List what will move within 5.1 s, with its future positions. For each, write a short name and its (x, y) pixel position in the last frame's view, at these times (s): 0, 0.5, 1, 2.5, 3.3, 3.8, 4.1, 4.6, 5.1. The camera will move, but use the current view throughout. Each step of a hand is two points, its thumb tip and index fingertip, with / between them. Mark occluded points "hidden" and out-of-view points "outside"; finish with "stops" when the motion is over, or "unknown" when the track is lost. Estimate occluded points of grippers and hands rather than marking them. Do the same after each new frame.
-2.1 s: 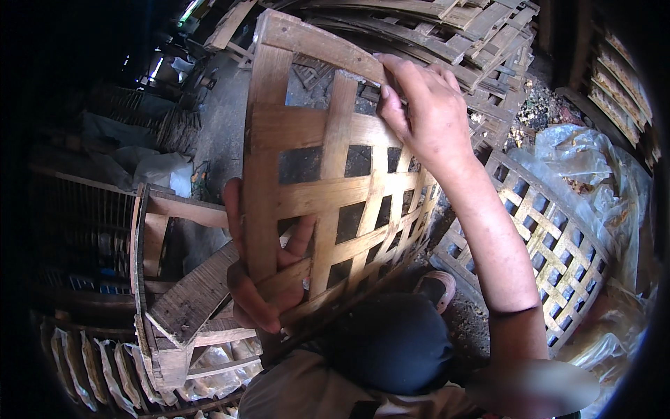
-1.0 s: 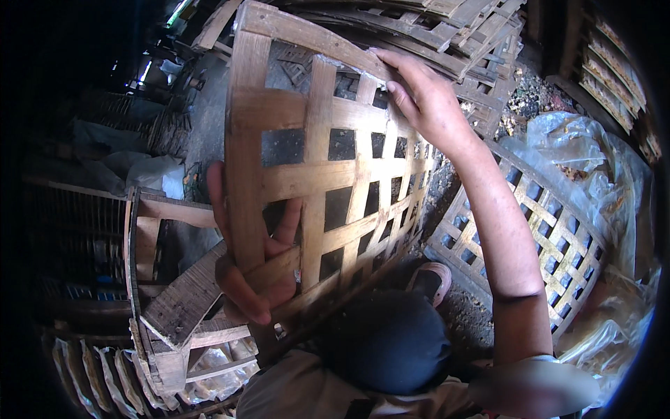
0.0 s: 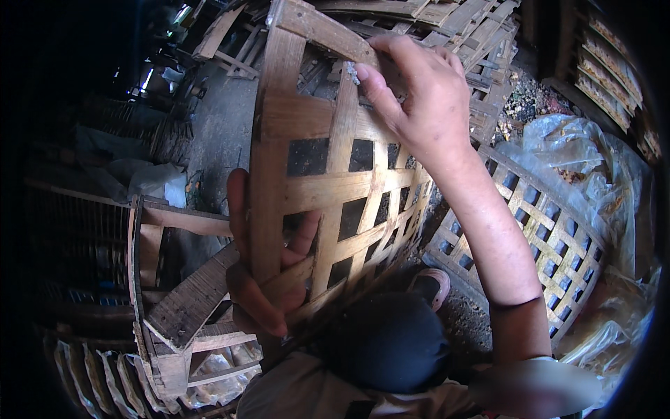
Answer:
woven bamboo lattice tray: (356, 183) (357, 178) (349, 182) (367, 187) (592, 221) (566, 207) (569, 210) (574, 205) (563, 211)
left hand: (260, 315)/(275, 330) (271, 307)/(273, 320) (276, 302)/(273, 317) (301, 310)/(309, 301) (576, 311)/(599, 334) (577, 205)/(599, 211) (577, 213)/(598, 216) (584, 207)/(608, 213) (588, 223)/(616, 217)
right hand: (363, 75)/(375, 47) (351, 72)/(366, 42) (375, 78)/(375, 50) (419, 118)/(406, 86) (601, 152)/(606, 112) (591, 197)/(597, 164) (595, 188)/(598, 169) (594, 182)/(600, 162) (586, 190)/(592, 168)

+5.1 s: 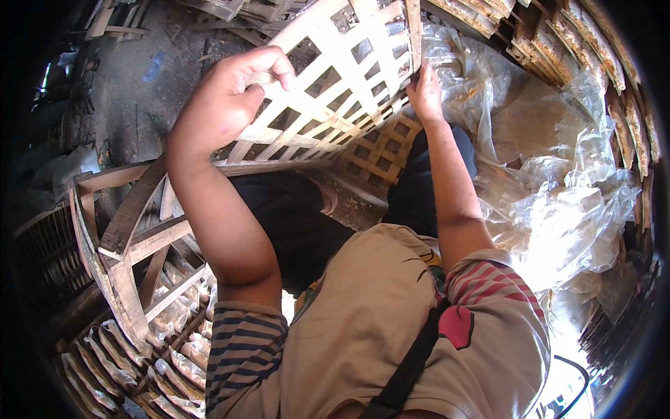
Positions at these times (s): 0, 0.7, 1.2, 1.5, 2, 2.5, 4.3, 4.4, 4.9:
right hand: (413, 79)/(417, 61) (413, 79)/(422, 73) (416, 91)/(422, 76) (404, 69)/(420, 56) (418, 80)/(421, 59) (411, 82)/(421, 75) (411, 113)/(406, 113) (412, 110)/(409, 111) (412, 103)/(411, 101)

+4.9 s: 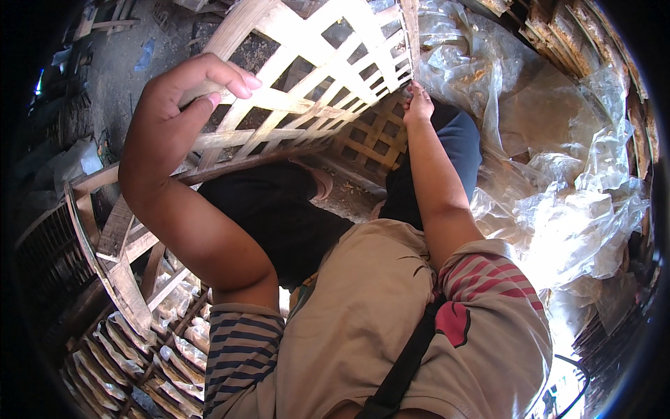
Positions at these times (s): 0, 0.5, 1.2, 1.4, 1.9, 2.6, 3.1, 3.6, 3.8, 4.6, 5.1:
right hand: (413, 82)/(411, 80) (416, 74)/(413, 73) (410, 70)/(412, 69) (415, 73)/(415, 74) (417, 70)/(415, 72) (414, 69)/(410, 69) (417, 69)/(409, 72) (419, 59)/(412, 66) (408, 54)/(406, 62) (412, 71)/(410, 65) (406, 77)/(409, 65)

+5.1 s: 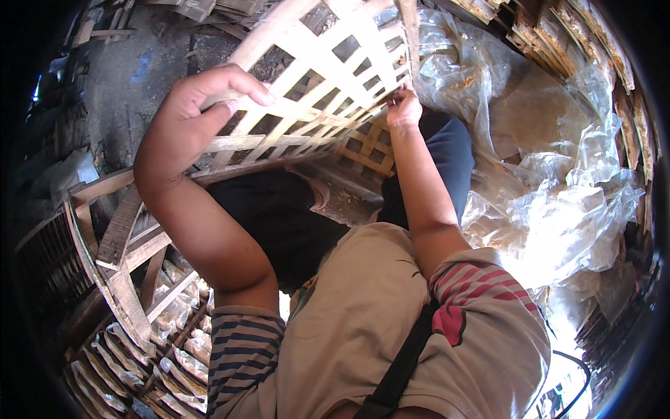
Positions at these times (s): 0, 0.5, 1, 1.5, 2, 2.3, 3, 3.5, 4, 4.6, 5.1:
woven bamboo lattice tray: (318, 90) (313, 90) (313, 89) (313, 82) (312, 84) (310, 82) (309, 82) (305, 79) (306, 77) (312, 80) (313, 82)
left hand: (227, 110)/(257, 101) (225, 107)/(259, 95) (225, 106)/(258, 94) (224, 105)/(259, 91) (227, 108)/(259, 95) (225, 106)/(259, 88) (224, 104)/(257, 86) (226, 107)/(259, 89) (226, 102)/(257, 81) stops
right hand: (399, 88)/(402, 76) (400, 78)/(402, 68) (422, 73)/(419, 67) (433, 54)/(419, 47) (408, 58)/(416, 50) (412, 52)/(420, 43) (392, 49)/(390, 48) (387, 33)/(382, 30) (390, 37)/(407, 20) (386, 33)/(401, 12) (387, 36)/(384, 14)

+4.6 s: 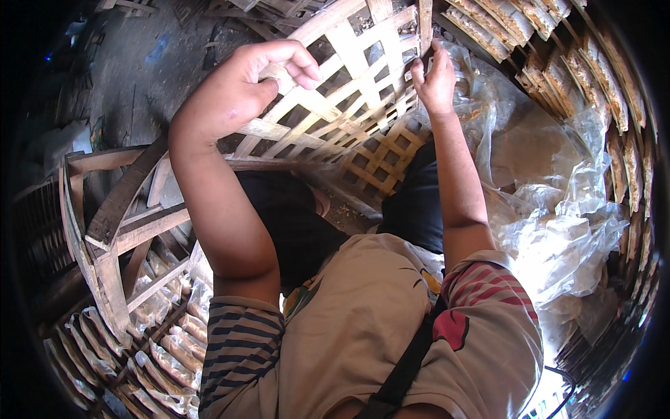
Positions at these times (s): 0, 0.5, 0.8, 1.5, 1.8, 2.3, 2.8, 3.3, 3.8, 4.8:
right hand: (413, 59)/(430, 42) (414, 62)/(414, 41) (414, 59)/(414, 39) (402, 69)/(427, 35) (393, 73)/(429, 45) (397, 65)/(428, 48) (410, 72)/(438, 58) (401, 59)/(423, 53) (392, 25)/(423, 3) (404, 29)/(421, 2)

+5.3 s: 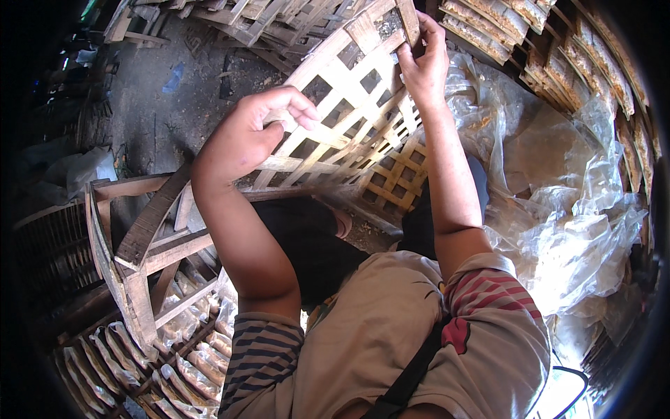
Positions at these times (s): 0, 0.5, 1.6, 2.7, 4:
right hand: (400, 42)/(415, 15) (402, 49)/(412, 20) (403, 46)/(427, 12) (412, 51)/(416, 11) (408, 56)/(411, 27)

